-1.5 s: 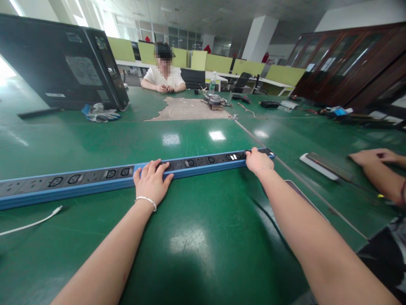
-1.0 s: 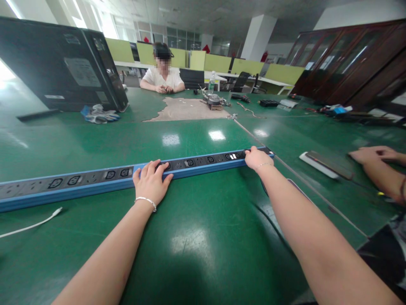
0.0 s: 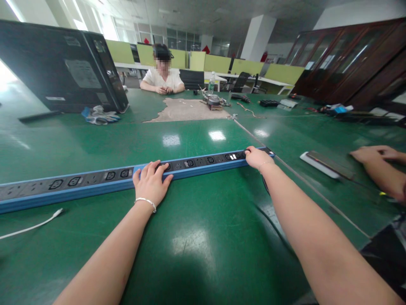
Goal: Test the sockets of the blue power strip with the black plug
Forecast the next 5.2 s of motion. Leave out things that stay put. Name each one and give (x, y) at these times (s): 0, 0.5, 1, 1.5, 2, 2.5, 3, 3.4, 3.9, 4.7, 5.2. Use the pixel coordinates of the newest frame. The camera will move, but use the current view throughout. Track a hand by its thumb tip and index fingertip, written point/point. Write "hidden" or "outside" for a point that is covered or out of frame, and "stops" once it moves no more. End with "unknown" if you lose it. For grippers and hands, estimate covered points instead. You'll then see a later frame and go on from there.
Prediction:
black plug with cable: (249, 152) (249, 151) (249, 152) (249, 152) (249, 152) (249, 151) (249, 151) (249, 150) (250, 151) (256, 141) (232, 156)
right hand: (246, 151)/(246, 151) (246, 151)/(247, 153) (246, 151)/(247, 151) (247, 151)/(247, 150) (247, 152)/(247, 151) (246, 151)/(246, 153) (245, 151)/(246, 153) (245, 151)/(246, 153) (246, 151)/(251, 155) (257, 140)/(259, 145) (233, 153)/(233, 153)

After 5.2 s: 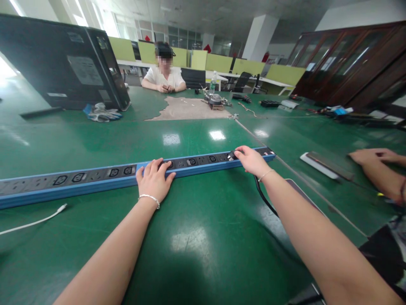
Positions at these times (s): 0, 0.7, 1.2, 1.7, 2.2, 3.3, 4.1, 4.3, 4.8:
black plug with cable: (234, 155) (225, 156) (224, 155) (224, 155) (224, 155) (223, 155) (198, 158) (190, 159) (184, 158)
right hand: (236, 153)/(235, 153) (225, 153)/(225, 153) stops

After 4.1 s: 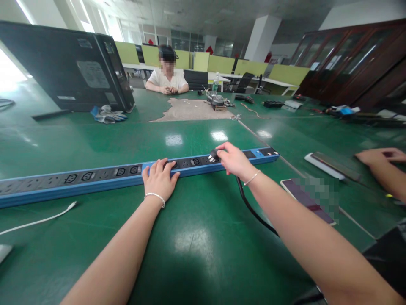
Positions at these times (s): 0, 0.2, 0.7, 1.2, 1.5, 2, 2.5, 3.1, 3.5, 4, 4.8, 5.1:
black plug with cable: (201, 157) (194, 158) (187, 158) (187, 160) stops

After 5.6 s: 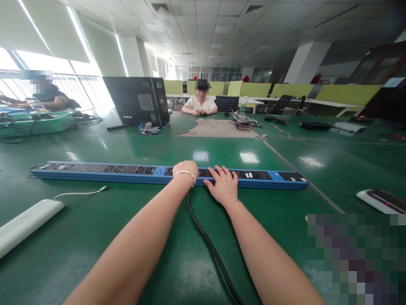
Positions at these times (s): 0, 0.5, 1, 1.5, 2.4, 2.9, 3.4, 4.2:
black plug with cable: (190, 171) (190, 169) (153, 157) (156, 167) stops
left hand: (195, 169)/(193, 172) (195, 162)/(192, 167) (159, 152)/(153, 156) (160, 163)/(155, 166) (163, 166)/(157, 167) stops

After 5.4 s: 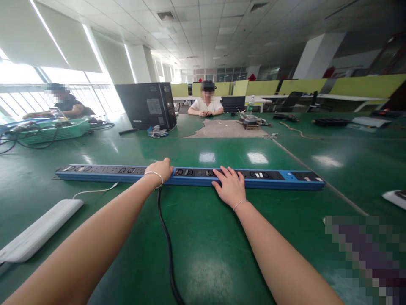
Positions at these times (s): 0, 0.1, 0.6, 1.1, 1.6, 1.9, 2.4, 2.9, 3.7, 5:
black plug with cable: (167, 169) (166, 168) (129, 159) (134, 166) (137, 168) (137, 168) (138, 168) (138, 168) (138, 168) (129, 154)
left hand: (173, 167)/(168, 167) (171, 162)/(166, 163) (133, 156)/(128, 158) (135, 163)/(131, 166) (140, 165)/(134, 167) (141, 166)/(134, 166) (142, 166)/(136, 167) (142, 166)/(136, 167) (142, 166)/(136, 168) (130, 150)/(124, 154)

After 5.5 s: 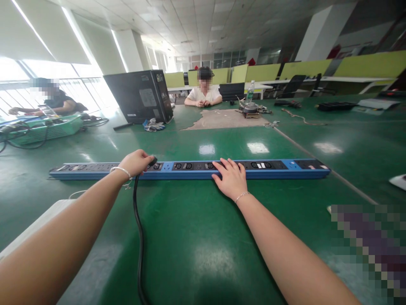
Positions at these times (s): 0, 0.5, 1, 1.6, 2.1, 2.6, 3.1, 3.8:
black plug with cable: (152, 161) (164, 163) (165, 163) (165, 164) (165, 164) (165, 164) (165, 164) (181, 158)
left hand: (155, 158)/(150, 163) (168, 161)/(162, 169) (169, 162)/(163, 161) (169, 161)/(163, 161) (169, 161)/(164, 162) (169, 161)/(164, 162) (169, 162)/(164, 162) (182, 155)/(178, 159)

